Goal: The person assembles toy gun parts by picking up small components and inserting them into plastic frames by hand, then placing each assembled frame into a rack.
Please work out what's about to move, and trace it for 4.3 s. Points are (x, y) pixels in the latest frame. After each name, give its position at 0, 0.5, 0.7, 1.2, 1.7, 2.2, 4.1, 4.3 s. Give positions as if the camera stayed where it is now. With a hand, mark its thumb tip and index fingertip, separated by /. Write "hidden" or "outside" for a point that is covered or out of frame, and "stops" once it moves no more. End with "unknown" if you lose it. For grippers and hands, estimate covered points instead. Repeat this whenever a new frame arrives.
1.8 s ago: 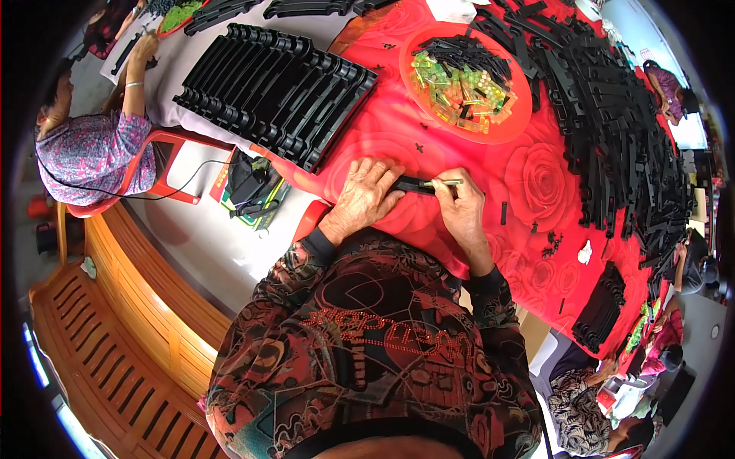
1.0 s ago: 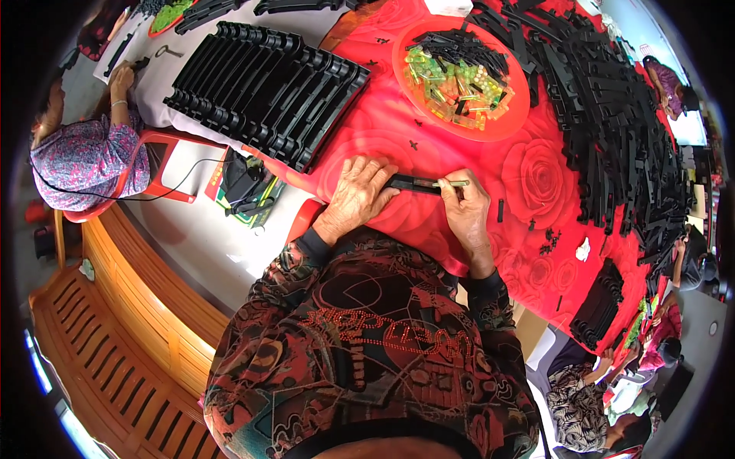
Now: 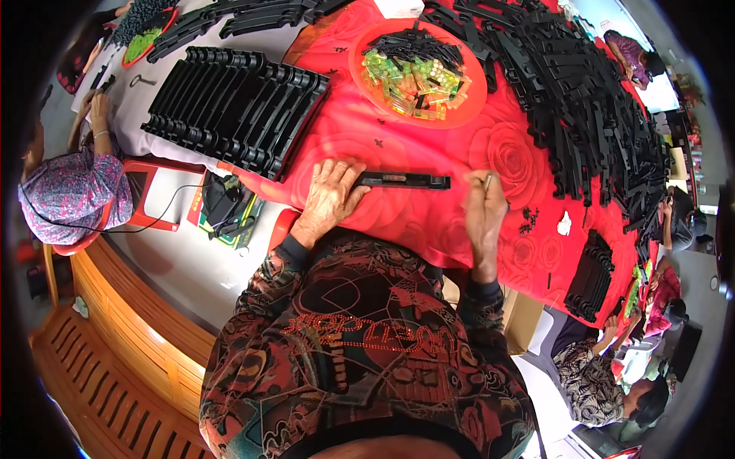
long black plastic frame: (393, 179) (393, 179) (393, 179) (393, 179) (393, 179) (375, 176) (397, 172) (398, 174)
thin metal hand tool: (487, 182) (480, 199) (474, 207) (433, 212) (438, 201) (427, 171) (414, 175) (410, 176)
small black plastic strip: (473, 194) (474, 193) (457, 197) (406, 215) (409, 199) (396, 178) stops
left hand: (366, 188)/(362, 165) (366, 188)/(362, 164) (375, 191)/(370, 167) (397, 223)/(397, 216) (378, 199)/(373, 190) (359, 194)/(357, 176) (369, 196)/(389, 183) (369, 196)/(387, 184)
right hand: (469, 180)/(469, 179) (475, 200)/(482, 197) (461, 204)/(465, 202) (415, 215)/(423, 214) (419, 201)/(425, 208) (409, 178)/(416, 181) (404, 180)/(416, 181) (401, 180)/(414, 178)

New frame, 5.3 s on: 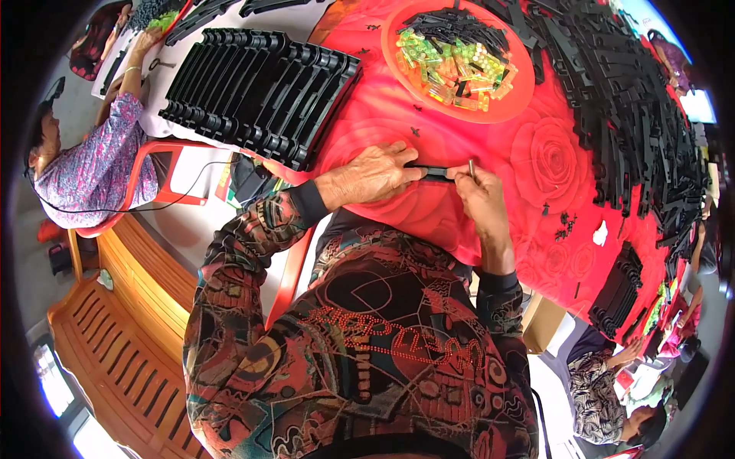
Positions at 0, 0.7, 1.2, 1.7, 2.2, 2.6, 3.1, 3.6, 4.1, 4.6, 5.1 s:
thin metal hand tool: (472, 171) (499, 183) (463, 185) (463, 179) (472, 175) (469, 178) (475, 173) (472, 174) (472, 170) (521, 204) (515, 211)
left hand: (403, 183)/(420, 173) (402, 183)/(422, 172) (401, 185)/(425, 172) (402, 184)/(426, 171) (403, 184)/(426, 171) (404, 185)/(428, 171) (406, 182)/(430, 169) (408, 186)/(435, 172) (407, 186)/(437, 172) (396, 165)/(415, 164) (451, 198)/(448, 176)
right hand: (456, 174)/(449, 175) (503, 177)/(493, 174) (452, 187)/(456, 177) (455, 181)/(457, 175) (459, 175)/(464, 172) (458, 175)/(463, 173) (466, 171)/(471, 171) (463, 170)/(469, 171) (461, 166)/(467, 169) (514, 196)/(518, 197) (511, 204)/(514, 205)

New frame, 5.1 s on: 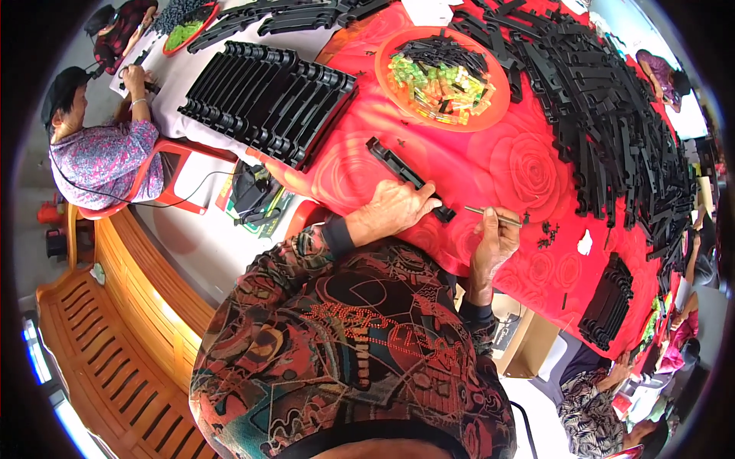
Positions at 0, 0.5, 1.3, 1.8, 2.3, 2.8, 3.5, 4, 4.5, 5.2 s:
long black plastic frame: (409, 177) (400, 189) (400, 197) (403, 197) (402, 197) (402, 194) (403, 192) (402, 190) (406, 189) (411, 192)
thin metal hand tool: (494, 216) (483, 212) (439, 204) (437, 202) (435, 199) (468, 203) (489, 223) (491, 220) (480, 210) (448, 198)
left hand: (434, 205)/(431, 186) (377, 203)/(387, 197) (376, 211)/(395, 196) (380, 211)/(393, 197) (377, 210)/(392, 197) (376, 207)/(389, 193) (396, 196)/(419, 205) (385, 183)/(403, 172) (381, 199)/(398, 184) (377, 205)/(401, 190)
right hand: (490, 209)/(493, 211) (480, 209)/(484, 204) (435, 197)/(439, 196) (431, 194)/(434, 196) (425, 191)/(430, 197) (467, 193)/(469, 197) (494, 213)/(491, 219) (497, 213)/(493, 216) (483, 207)/(483, 203) (444, 195)/(448, 194)

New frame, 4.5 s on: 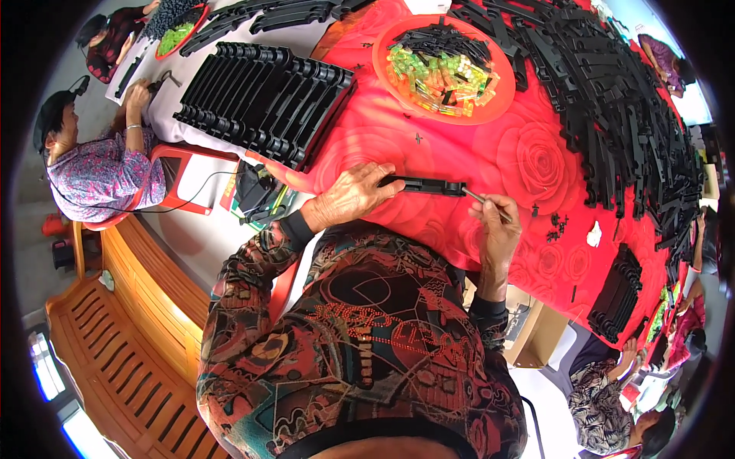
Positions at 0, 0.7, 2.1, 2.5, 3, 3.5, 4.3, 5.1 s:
long black plastic frame: (411, 185) (416, 188) (418, 190) (411, 186) (407, 183) (327, 113) (279, 108) hidden
thin metal hand tool: (487, 204) (454, 192) (449, 186) (445, 183) (453, 185) (473, 195) (465, 200) (486, 208)
left hand: (386, 196)/(402, 180) (381, 202)/(405, 185) (389, 202)/(415, 187) (390, 198)/(411, 184) (390, 196)/(399, 183) (323, 137)/(316, 132) (276, 108)/(266, 107) (385, 141)/(376, 135)
right hand: (491, 200)/(490, 197) (450, 190)/(453, 189) (443, 181)/(446, 184) (440, 178)/(446, 182) (449, 182)/(453, 182) (476, 191)/(478, 190) (465, 195)/(465, 196) (499, 191)/(485, 196)

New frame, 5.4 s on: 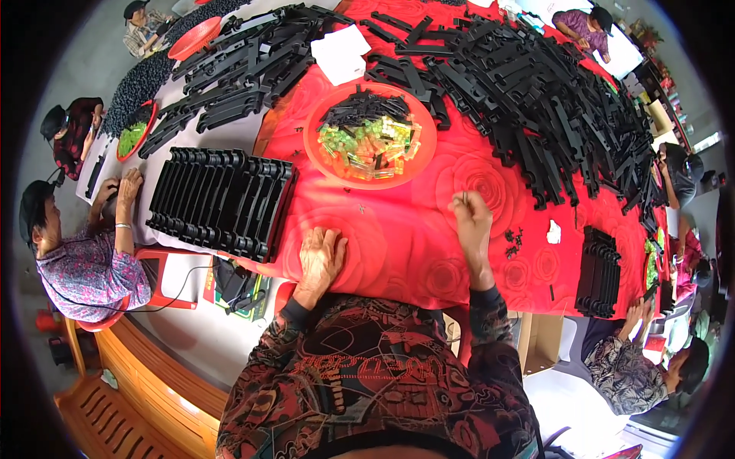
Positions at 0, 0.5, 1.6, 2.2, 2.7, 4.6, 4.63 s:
thin metal hand tool: (465, 200) (444, 128) hidden (441, 216) (445, 222) (390, 161) (390, 161)
long black plastic frame: hidden (430, 97) (473, 185) (367, 239) stops
left hand: (343, 238)/(336, 232) (344, 238)/(338, 234) (350, 245)/(341, 225) (347, 253)/(340, 234) (350, 260)/(344, 241) stops
right hand: (457, 197)/(454, 202) (442, 134)/(443, 117) (523, 206)/(519, 203) (430, 218)/(434, 216) (442, 218)/(438, 220) (391, 171)/(397, 165) (391, 171)/(397, 166)

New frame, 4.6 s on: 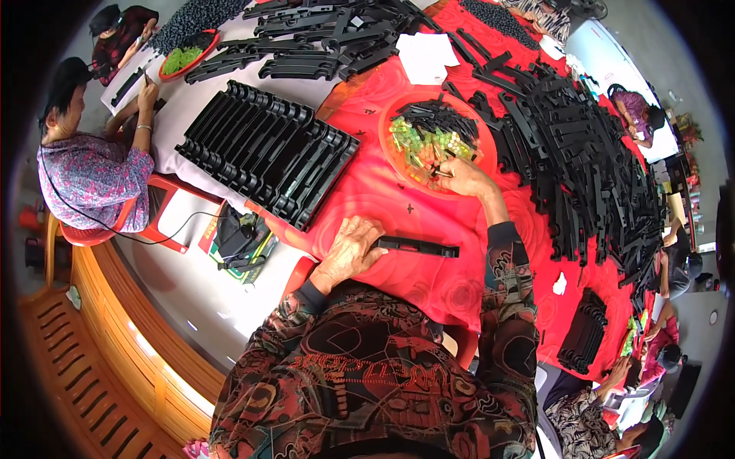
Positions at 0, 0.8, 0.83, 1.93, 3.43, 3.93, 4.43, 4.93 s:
thin metal hand tool: (442, 173) (433, 267) (433, 268) (424, 251) (467, 260) (428, 245) (417, 244) (416, 243)
small translucent yellow-green vial: hidden (413, 266) (414, 268) (406, 246) hidden hidden hidden hidden
left hand: (383, 252)/(381, 232) (407, 271)/(408, 254) (407, 274)/(408, 260) (390, 257)/(393, 241) (396, 255)/(400, 241) (386, 254)/(386, 232) stops
right hand: (441, 183)/(447, 180) (416, 264)/(421, 259) (415, 268)/(419, 264) (418, 249)/(421, 245) (466, 252)/(467, 251) (422, 245)/(426, 240) (409, 245)/(415, 242) (407, 243)/(413, 240)

